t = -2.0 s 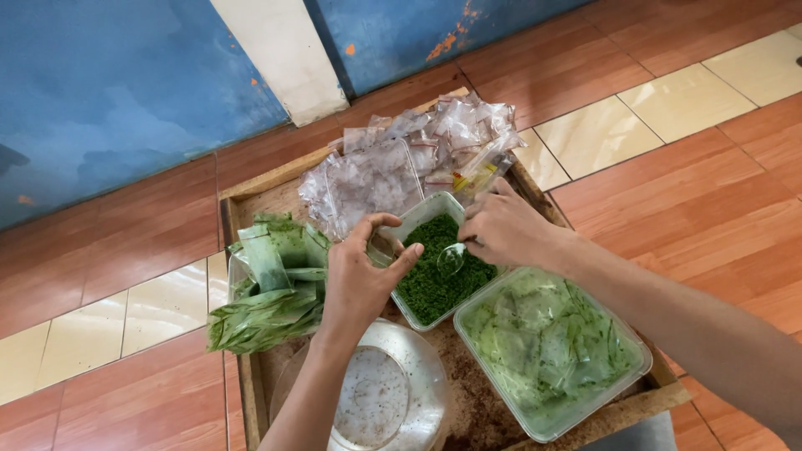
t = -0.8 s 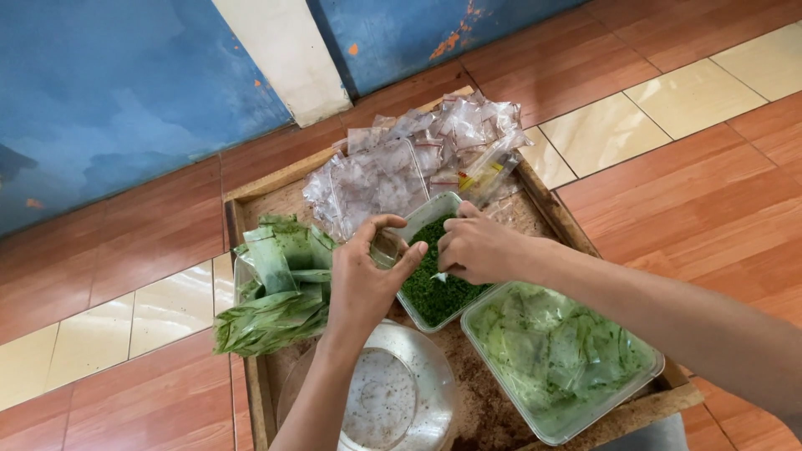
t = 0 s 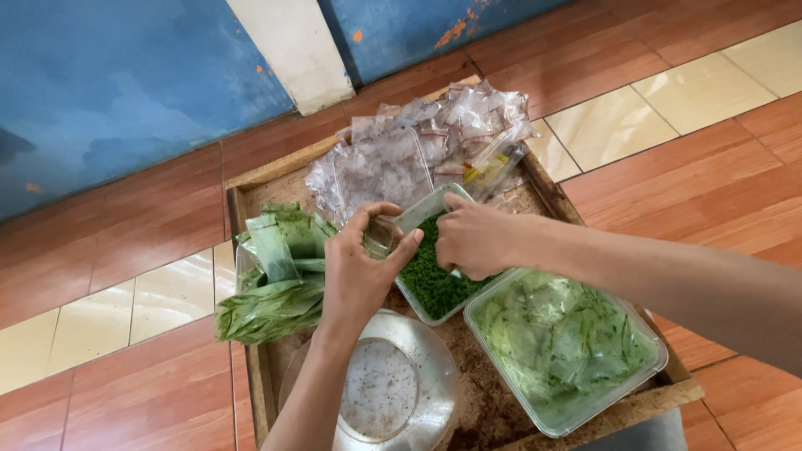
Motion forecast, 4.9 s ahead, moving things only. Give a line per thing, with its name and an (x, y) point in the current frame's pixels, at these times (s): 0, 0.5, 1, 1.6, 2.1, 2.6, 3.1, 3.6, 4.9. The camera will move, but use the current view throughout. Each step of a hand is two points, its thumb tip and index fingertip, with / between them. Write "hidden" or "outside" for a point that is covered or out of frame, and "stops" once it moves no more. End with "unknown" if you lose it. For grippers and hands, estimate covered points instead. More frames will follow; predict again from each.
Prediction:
small white plastic spoon: (455, 272) (449, 282) (449, 238) (419, 238) (420, 244) stops
right hand: (456, 264)/(465, 268) (443, 269)/(451, 270) (463, 224)/(468, 224) (427, 231)/(432, 235) (427, 234)/(425, 239) (440, 239)/(436, 247) (458, 235)/(444, 243) (447, 234)/(439, 241) (444, 240)/(449, 249)

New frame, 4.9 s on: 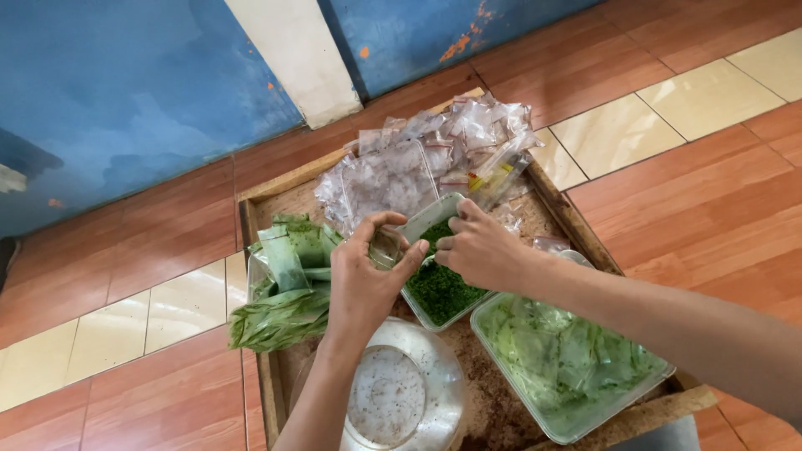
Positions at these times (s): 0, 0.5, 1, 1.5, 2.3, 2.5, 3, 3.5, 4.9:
small white plastic spoon: (429, 259) (435, 274) (448, 256) (462, 251) (445, 234) (452, 205) (477, 188) (458, 245) (458, 207)
small clear zip bag: (386, 249) (389, 251) (384, 251) (392, 251) (430, 243) (425, 238) (411, 235) (409, 231) (428, 236)
left hand: (425, 244)/(406, 223) (429, 248)/(409, 228) (429, 249)/(405, 231) (424, 255)/(408, 230) (469, 253)/(449, 206) (463, 246)/(435, 201) (443, 229)/(429, 192) (450, 227)/(426, 184) (468, 252)/(439, 205)
right hand: (448, 252)/(453, 261) (467, 263)/(449, 265) (477, 245)/(463, 245) (478, 247)/(474, 249) (465, 232)/(452, 236) (477, 204)/(468, 211) (500, 185)/(492, 187) (475, 241)/(477, 243) (479, 199)/(471, 194)

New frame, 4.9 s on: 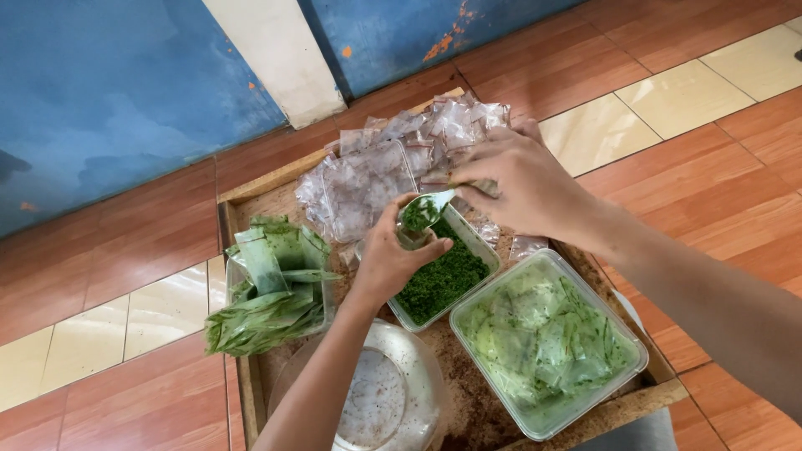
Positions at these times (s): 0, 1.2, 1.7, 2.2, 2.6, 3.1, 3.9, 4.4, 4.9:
small white plastic spoon: (441, 199) (452, 246) (443, 264) (457, 231) (450, 189) (443, 160) (440, 197) (416, 224) (425, 197)
small clear zip bag: (412, 229) (390, 226) (381, 229) (368, 217) (410, 229) (400, 227) (410, 229) stops
left hand: (452, 245)/(423, 199) (423, 220)/(391, 164) (414, 217)/(382, 163) (407, 217)/(366, 168) (453, 247)/(417, 190) (437, 227)/(406, 173) (448, 241)/(418, 175) (454, 262)/(427, 161) (445, 251)/(410, 159)
right hand: (462, 191)/(453, 186) (469, 240)/(466, 239) (456, 258)/(456, 260) (471, 222)/(461, 220) (474, 177)/(461, 172) (466, 152)/(468, 160) (469, 178)/(460, 189) (447, 252)/(432, 255) (469, 189)/(446, 203)

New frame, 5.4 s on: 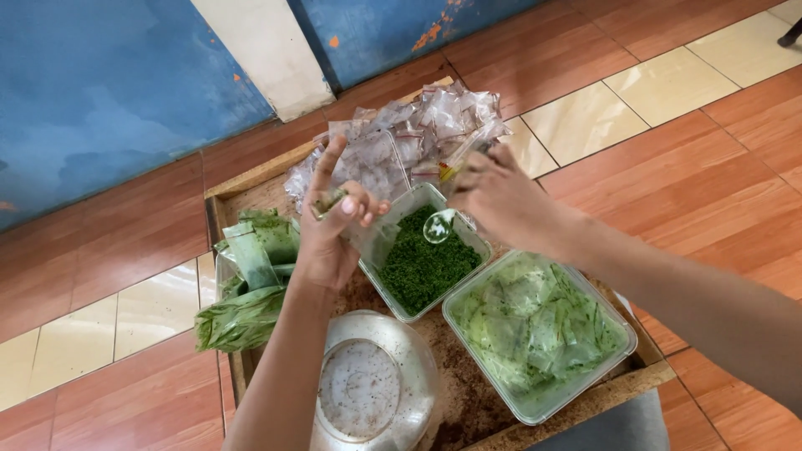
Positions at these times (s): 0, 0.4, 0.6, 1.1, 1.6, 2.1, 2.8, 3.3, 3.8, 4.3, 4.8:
small white plastic spoon: (444, 220) (429, 250) (428, 252) (449, 213) (412, 216) (426, 195) (446, 165) (451, 198) (454, 224) stops
small clear zip bag: (356, 225) (353, 218) (350, 217) (365, 215) (401, 228) (387, 230) (369, 234) (371, 266) (430, 293) (415, 314) (394, 337)
left hand: (354, 208)/(338, 141) (376, 207)/(327, 148) (382, 208)/(327, 151) (407, 222)/(346, 158) (444, 252)/(397, 166) (442, 249)/(397, 153) (410, 246)/(361, 166) (350, 252)/(331, 156) (441, 347)/(398, 277) (425, 359)/(388, 322) (403, 346)/(366, 312)
right hand: (477, 214)/(458, 210) (449, 235)/(450, 243) (441, 244)/(437, 249) (474, 197)/(460, 200) (437, 212)/(424, 224) (427, 247)/(412, 238) (472, 168)/(447, 164) (416, 260)/(413, 241) (457, 331)/(459, 310) (453, 343)/(444, 329) (447, 361)/(432, 338)

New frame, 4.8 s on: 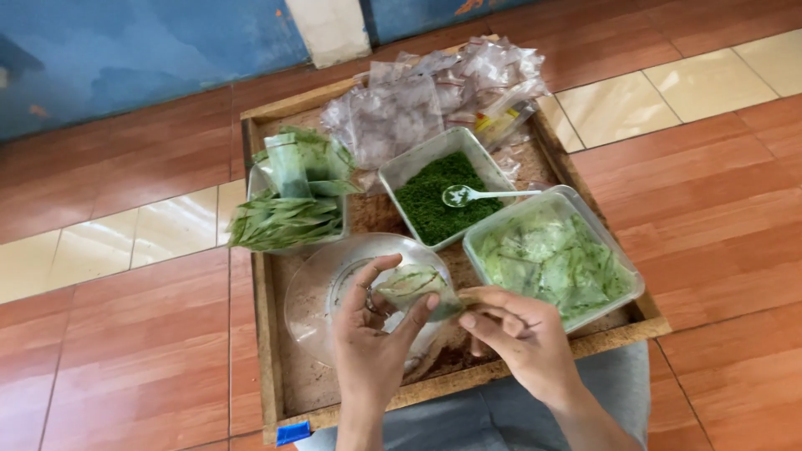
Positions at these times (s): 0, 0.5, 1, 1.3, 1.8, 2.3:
small clear zip bag: (419, 292) (344, 265) (331, 266) stops
left hand: (430, 299)/(398, 261) (362, 271)/(325, 229) (294, 300)/(249, 288) (265, 326)/(227, 321) (240, 351)/(209, 352) (268, 312)/(264, 304)
right hand: (470, 321)/(457, 298) (524, 306)/(510, 293) (536, 295)/(530, 281) (535, 299)/(534, 279) (533, 293)/(534, 276) (534, 289)/(533, 273)

